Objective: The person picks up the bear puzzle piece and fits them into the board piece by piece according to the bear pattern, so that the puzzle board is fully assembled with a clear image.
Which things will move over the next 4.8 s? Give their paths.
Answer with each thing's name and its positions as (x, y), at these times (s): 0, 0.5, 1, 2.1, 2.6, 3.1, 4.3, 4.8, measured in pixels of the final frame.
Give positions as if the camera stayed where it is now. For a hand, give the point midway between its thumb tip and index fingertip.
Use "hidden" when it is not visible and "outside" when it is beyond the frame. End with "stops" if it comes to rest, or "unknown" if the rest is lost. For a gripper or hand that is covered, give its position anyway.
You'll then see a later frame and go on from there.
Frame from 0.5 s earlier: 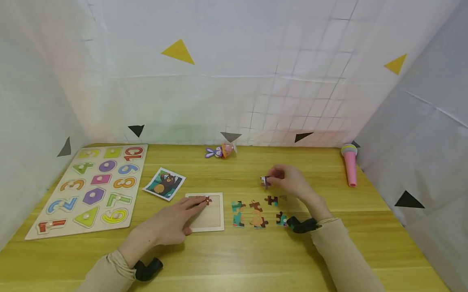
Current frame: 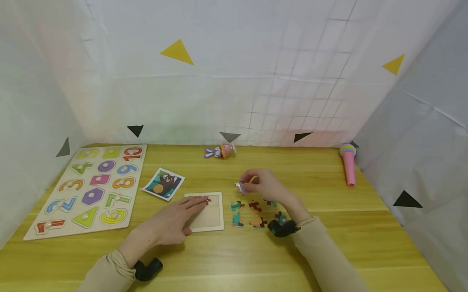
purple and white puzzle piece: (241, 187) (233, 189) (225, 193) (217, 200) stops
right hand: (246, 185) (239, 187) (230, 190) (221, 200) (217, 202) (218, 202) (218, 203) (219, 199)

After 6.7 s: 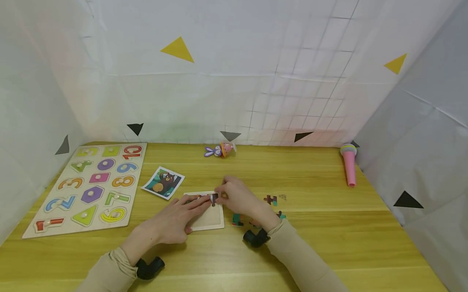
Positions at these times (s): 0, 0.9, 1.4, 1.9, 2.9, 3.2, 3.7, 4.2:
left hand: (206, 215) (206, 214) (196, 216) stops
right hand: (219, 198) (219, 198) (219, 198) (219, 198) (240, 205) (243, 205) (245, 204) (242, 201)

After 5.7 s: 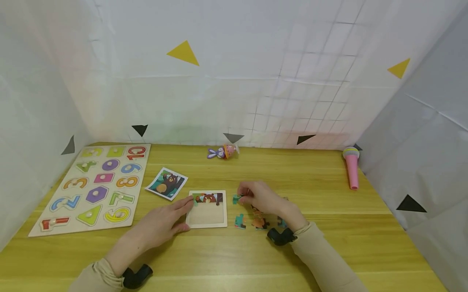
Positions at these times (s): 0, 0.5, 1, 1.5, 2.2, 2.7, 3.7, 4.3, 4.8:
teal green puzzle piece: (237, 200) (210, 207) (199, 209) (196, 209) (196, 207) (196, 207) (198, 205) stops
right hand: (243, 200) (218, 203) (208, 205) (205, 206) (203, 209) (204, 210) (205, 208) (231, 202) (260, 201)

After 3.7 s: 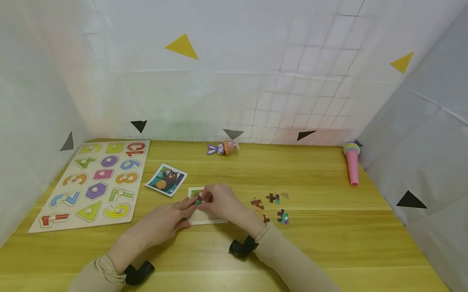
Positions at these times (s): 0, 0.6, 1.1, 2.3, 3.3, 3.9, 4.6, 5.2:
brown and orange puzzle piece: (257, 203) (257, 203) (257, 203) (257, 202) (253, 200) (245, 197) (218, 199) (209, 202)
right hand: (205, 204) (231, 199) (260, 197) (263, 206) (261, 201) (252, 197) (225, 200) (213, 204)

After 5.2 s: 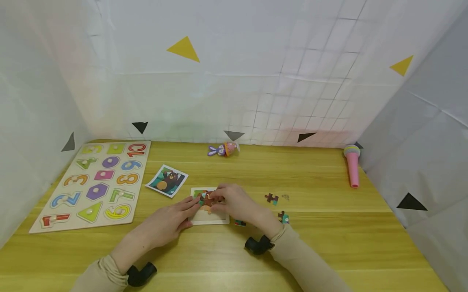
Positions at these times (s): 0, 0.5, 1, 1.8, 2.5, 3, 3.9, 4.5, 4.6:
right hand: (214, 205) (213, 203) (214, 203) (216, 204) (217, 205) (240, 194) (279, 200) stops

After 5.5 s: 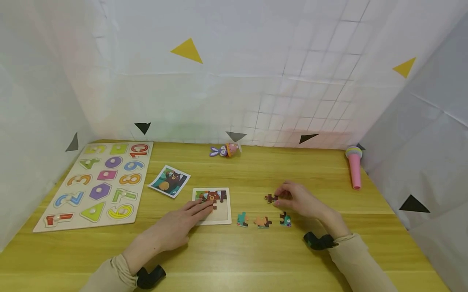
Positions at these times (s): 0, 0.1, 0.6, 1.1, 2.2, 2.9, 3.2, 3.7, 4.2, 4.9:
dark brown and teal puzzle piece: (272, 199) (271, 197) (251, 195) (230, 197) (221, 202) stops
right hand: (279, 200) (279, 200) (258, 196) (237, 198) (228, 205) stops

